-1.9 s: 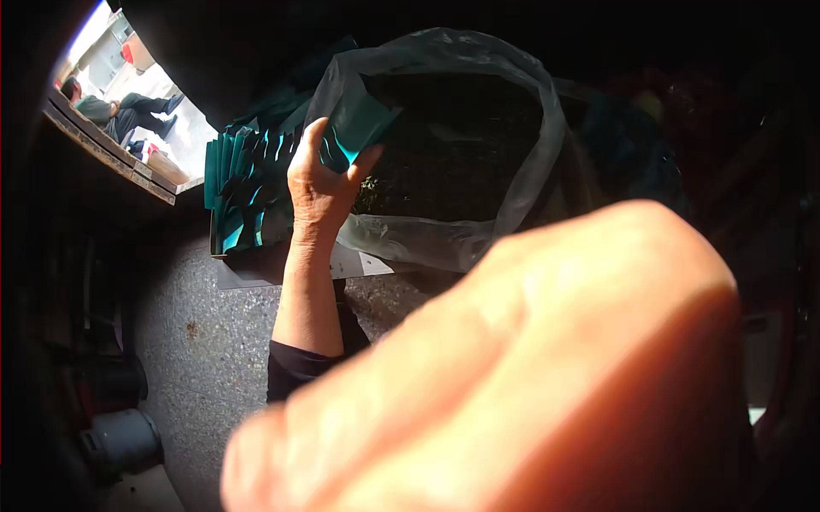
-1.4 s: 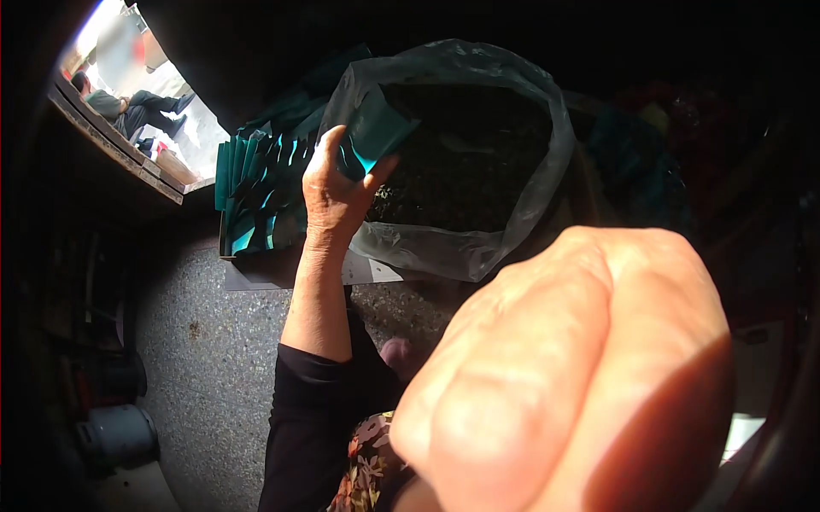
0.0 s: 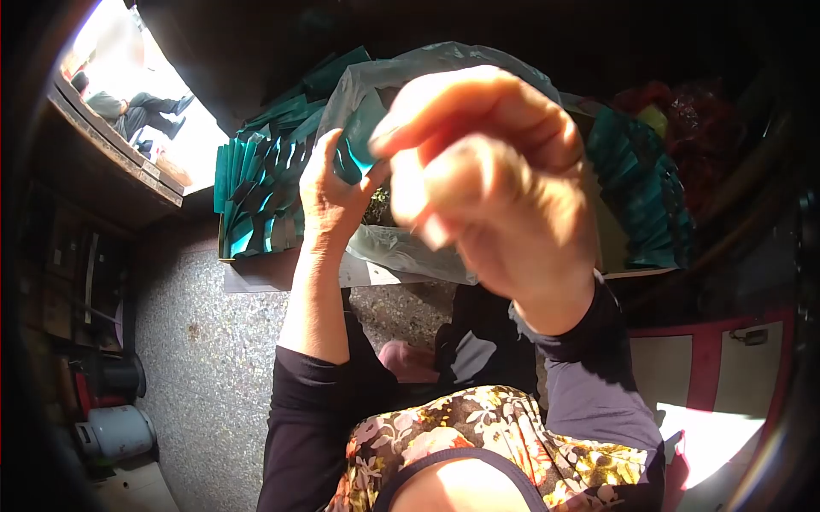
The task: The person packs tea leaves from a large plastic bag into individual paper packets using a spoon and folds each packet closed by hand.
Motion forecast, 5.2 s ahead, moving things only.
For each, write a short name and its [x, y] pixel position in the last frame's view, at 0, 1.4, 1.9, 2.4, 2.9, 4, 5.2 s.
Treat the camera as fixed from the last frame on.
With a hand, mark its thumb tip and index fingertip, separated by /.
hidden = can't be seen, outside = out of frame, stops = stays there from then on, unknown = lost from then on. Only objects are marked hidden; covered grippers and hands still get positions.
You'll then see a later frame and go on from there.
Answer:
teal paper packet: [363, 132] [351, 162] [375, 136] [377, 135] [378, 134] [357, 126] hidden
left hand: [379, 165]/[344, 136] [383, 170]/[348, 133] [392, 166]/[346, 131] [393, 165]/[346, 132] [391, 167]/[340, 130] [377, 156]/[327, 126] [383, 148]/[342, 122]
right hand: [438, 154]/[398, 125] [372, 134]/[370, 139] [420, 91]/[407, 86] [393, 45]/[381, 59] [284, 27]/[282, 32] [385, 334]/[353, 333] [478, 135]/[474, 126]

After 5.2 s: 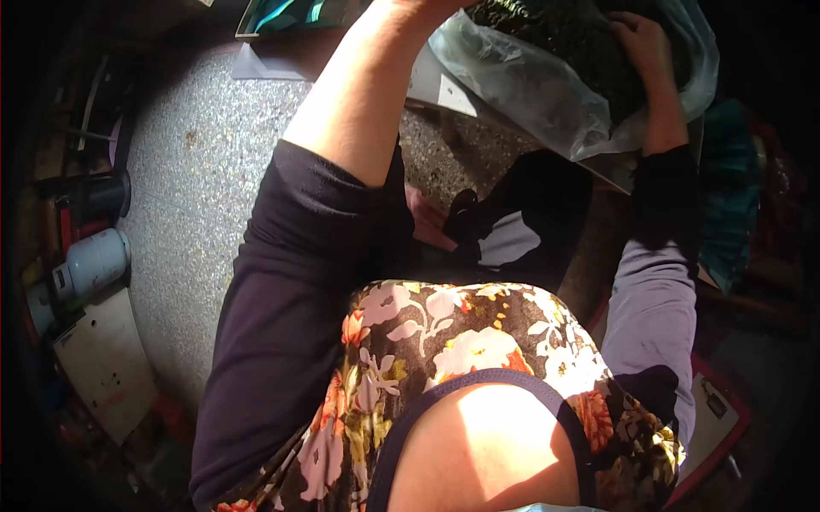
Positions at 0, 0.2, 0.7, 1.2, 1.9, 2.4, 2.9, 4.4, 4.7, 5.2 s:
clear plastic spoon: [597, 18] [597, 18] [586, 8] outside outside outside [701, 22] outside outside [689, 12]
right hand: [616, 23]/[613, 13] [620, 15]/[614, 8] [609, 14]/[597, 6] [633, 10]/outside [690, 13]/[684, 3] unknown

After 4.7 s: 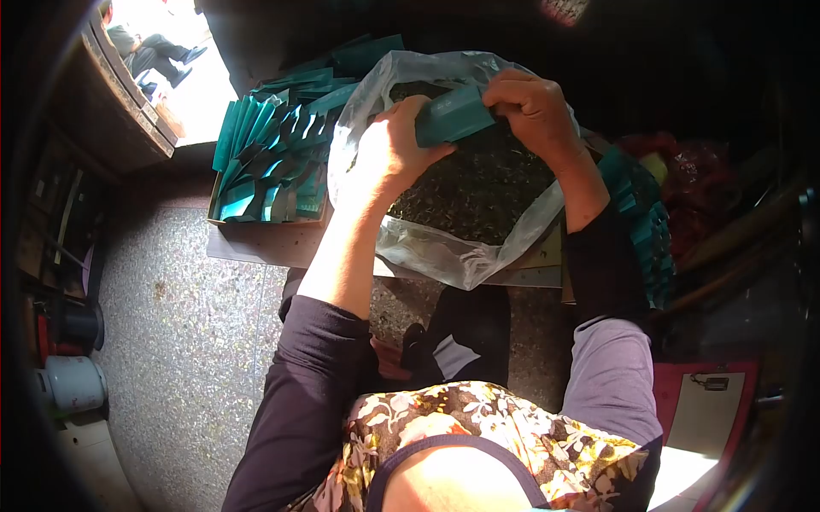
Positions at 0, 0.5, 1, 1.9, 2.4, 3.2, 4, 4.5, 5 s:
teal paper packet: [455, 116] [442, 110] [435, 104] [448, 114] [454, 109] [438, 101] [448, 110] [451, 104] [455, 97]
clear plastic spoon: [522, 111] [530, 121] [464, 156] [516, 101] [493, 126] [464, 159] [532, 100] [496, 79] [499, 76]
left hand: [450, 146]/[427, 101] [442, 143]/[408, 96] [434, 138]/[400, 92] [446, 147]/[419, 102] [454, 148]/[430, 99] [443, 136]/[403, 87] [446, 142]/[419, 94] [452, 140]/[420, 91] [462, 141]/[431, 91]
right hand: [500, 101]/[489, 98] [551, 122]/[542, 121] [482, 158]/[468, 153] [543, 105]/[529, 96] [504, 83]/[487, 82] [483, 156]/[471, 152] [562, 103]/[548, 95] [522, 69]/[503, 67] [526, 71]/[506, 66]

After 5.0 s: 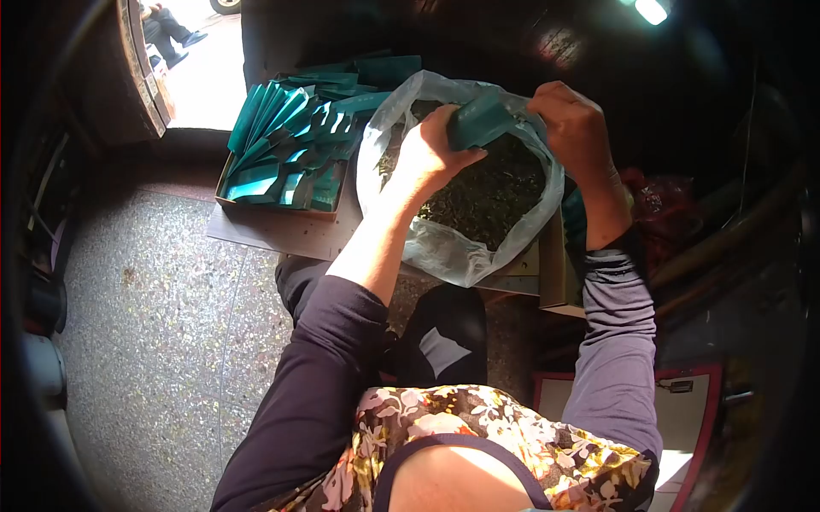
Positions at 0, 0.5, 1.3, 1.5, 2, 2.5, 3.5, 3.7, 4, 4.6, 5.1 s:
teal paper packet: [480, 120] [476, 121] [479, 122] [486, 128] [487, 124] [491, 127] [497, 131] [505, 139] [587, 176] [597, 252] [597, 249]
clear plastic spoon: [524, 110] [505, 184] [541, 119] [523, 121] [559, 116] [494, 193] stops
left hand: [481, 157]/[460, 112] [476, 156]/[451, 114] [476, 153]/[459, 112] [481, 158]/[466, 115] [486, 157]/[469, 113] [490, 156]/[472, 113] [475, 119]/[498, 139] [501, 164]/[499, 149] [520, 170]/[512, 139] [509, 172]/[507, 149] [508, 172]/[508, 150]
right hand: [546, 110]/[534, 104] [520, 180]/[516, 179] [570, 133]/[561, 125] [548, 127]/[541, 119] [578, 131]/[574, 123] [532, 150]/[539, 128] [530, 116]/[526, 107] [542, 127]/[540, 122] [616, 175]/[615, 167] [611, 243]/[612, 242] [609, 243]/[610, 238]

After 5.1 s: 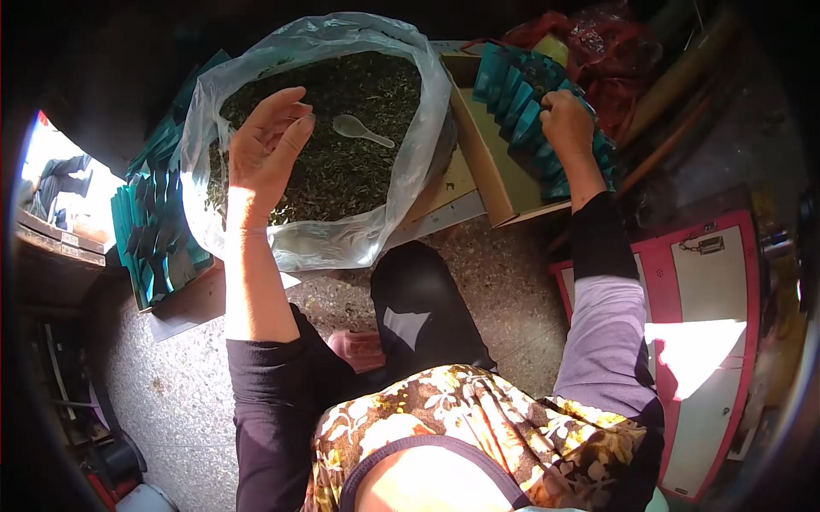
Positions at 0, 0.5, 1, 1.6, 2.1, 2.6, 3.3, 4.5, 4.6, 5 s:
teal paper packet: hidden hidden hidden hidden [142, 205] [138, 165] [276, 107] [257, 106] [252, 106] [242, 104]
left hand: [310, 120]/[303, 91] [305, 119]/[297, 92] [253, 119]/[239, 104] [124, 162]/[79, 167] [140, 157]/[100, 156] [170, 149]/[113, 137] [289, 144]/[240, 100] [274, 139]/[233, 105] [272, 137]/[230, 104] [260, 138]/[222, 111]
right hand: [547, 110]/[546, 103] [559, 116]/[551, 98] [399, 96]/[376, 84] [141, 173]/[126, 180] [134, 186]/[132, 191] [143, 130]/[147, 128] [311, 67]/[297, 67] [338, 94]/[320, 75] [367, 119]/[351, 106] [379, 134]/[371, 127]

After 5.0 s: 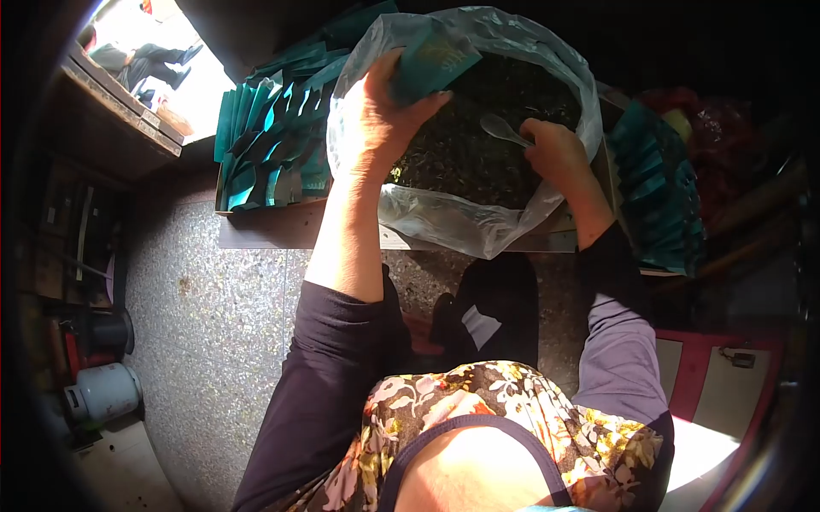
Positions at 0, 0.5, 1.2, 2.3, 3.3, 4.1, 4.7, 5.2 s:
clear plastic spoon: [509, 132] [502, 104] [528, 81] [536, 51] [520, 89] [502, 42] [503, 137] [511, 99]
teal paper packet: [434, 61] [431, 61] [442, 76] [441, 72] [439, 74] [450, 70] [447, 71] [440, 69]
right hand: [533, 146]/[527, 137] [514, 93]/[514, 99] [553, 71]/[541, 75] [557, 49]/[545, 38] [550, 80]/[535, 79] [522, 40]/[510, 33] [517, 125]/[513, 126] [538, 90]/[523, 90]

